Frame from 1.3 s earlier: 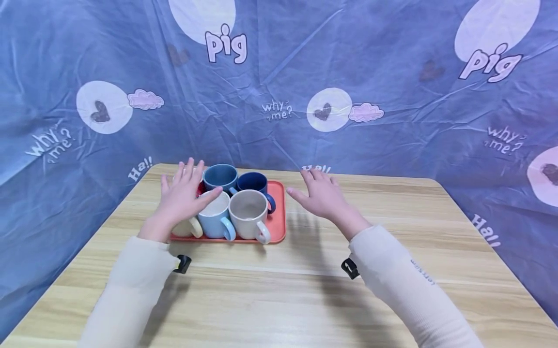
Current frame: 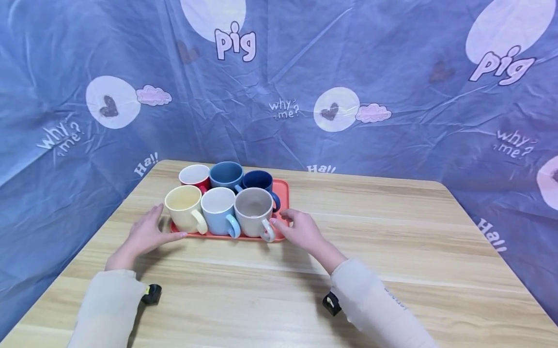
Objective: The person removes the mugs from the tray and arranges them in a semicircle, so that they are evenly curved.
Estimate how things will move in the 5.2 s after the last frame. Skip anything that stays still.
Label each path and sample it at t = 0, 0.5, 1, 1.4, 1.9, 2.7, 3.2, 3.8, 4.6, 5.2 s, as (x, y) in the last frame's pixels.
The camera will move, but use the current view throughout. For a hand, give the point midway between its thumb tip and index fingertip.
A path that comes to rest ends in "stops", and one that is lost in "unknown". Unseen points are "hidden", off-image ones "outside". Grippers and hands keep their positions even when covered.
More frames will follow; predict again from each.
gray mug: (254, 213) (254, 213) (254, 212) (254, 212) (253, 212) (254, 212) (254, 209) (269, 196) (312, 183) (346, 191)
right hand: (280, 218) (272, 225) (269, 227) (268, 228) (267, 228) (269, 228) (273, 226) (293, 211) (340, 197) (371, 203)

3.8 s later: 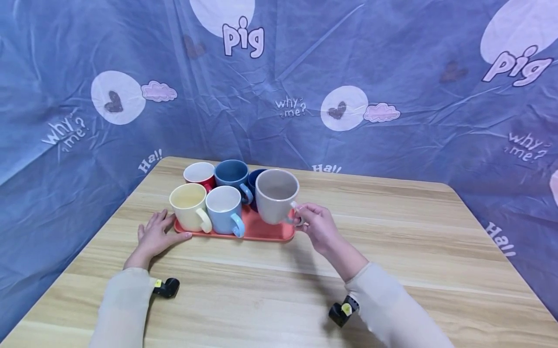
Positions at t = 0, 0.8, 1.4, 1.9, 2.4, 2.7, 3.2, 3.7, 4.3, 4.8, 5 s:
gray mug: (276, 196) (321, 184) (354, 193) (372, 198) (372, 200) (372, 200) (376, 200) (374, 197) (368, 192) stops
right hand: (300, 212) (349, 199) (380, 205) (397, 211) (396, 213) (399, 213) (408, 208) (407, 202) (400, 196) (398, 193) (398, 192)

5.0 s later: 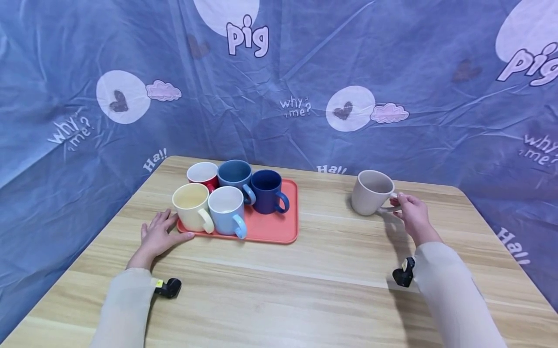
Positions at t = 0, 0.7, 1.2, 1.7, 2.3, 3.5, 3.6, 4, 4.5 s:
right hand: (405, 195) (416, 178) (389, 157) (339, 155) (289, 178) (242, 221) stops

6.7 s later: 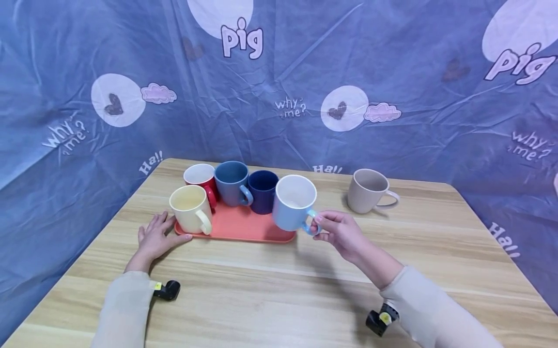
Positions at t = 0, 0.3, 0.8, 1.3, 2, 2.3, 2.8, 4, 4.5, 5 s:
light blue mug with white interior: (294, 203) (315, 205) (347, 211) (372, 216) (393, 220) (398, 220) (398, 220) (393, 212) (393, 209) (393, 207)
right hand: (319, 221) (341, 224) (372, 231) (395, 238) (415, 241) (420, 241) (419, 240) (420, 231) (424, 224) (428, 218)

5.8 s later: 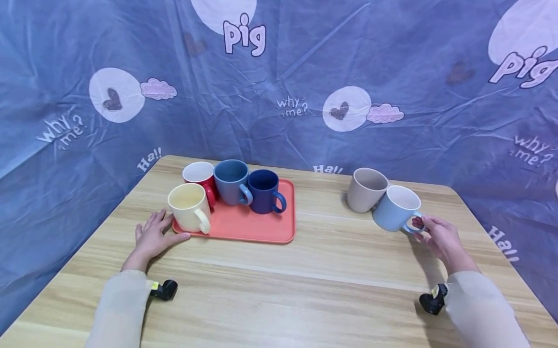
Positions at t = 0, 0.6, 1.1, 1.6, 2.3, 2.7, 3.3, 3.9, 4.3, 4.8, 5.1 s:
right hand: (430, 217) (437, 208) (420, 179) (364, 158) (294, 166) (255, 181) (217, 206) (204, 217) stops

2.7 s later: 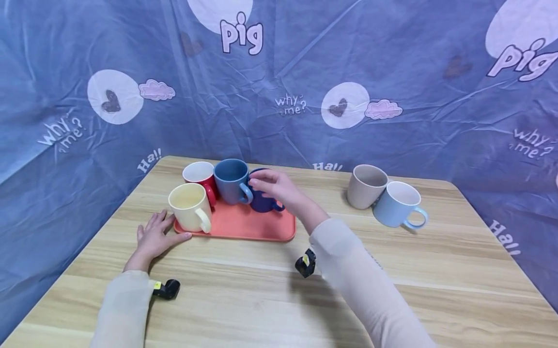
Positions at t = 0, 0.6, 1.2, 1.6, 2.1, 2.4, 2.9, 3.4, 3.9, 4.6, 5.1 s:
pale yellow mug: (189, 207) (189, 207) (189, 207) (189, 207) (189, 207) (189, 207) (189, 208) (189, 206) (190, 200) (213, 189) (253, 178)
right hand: (254, 180) (217, 205) (204, 217) (201, 220) (201, 218) (202, 218) (202, 219) (203, 218) (207, 213) (238, 201) (279, 193)

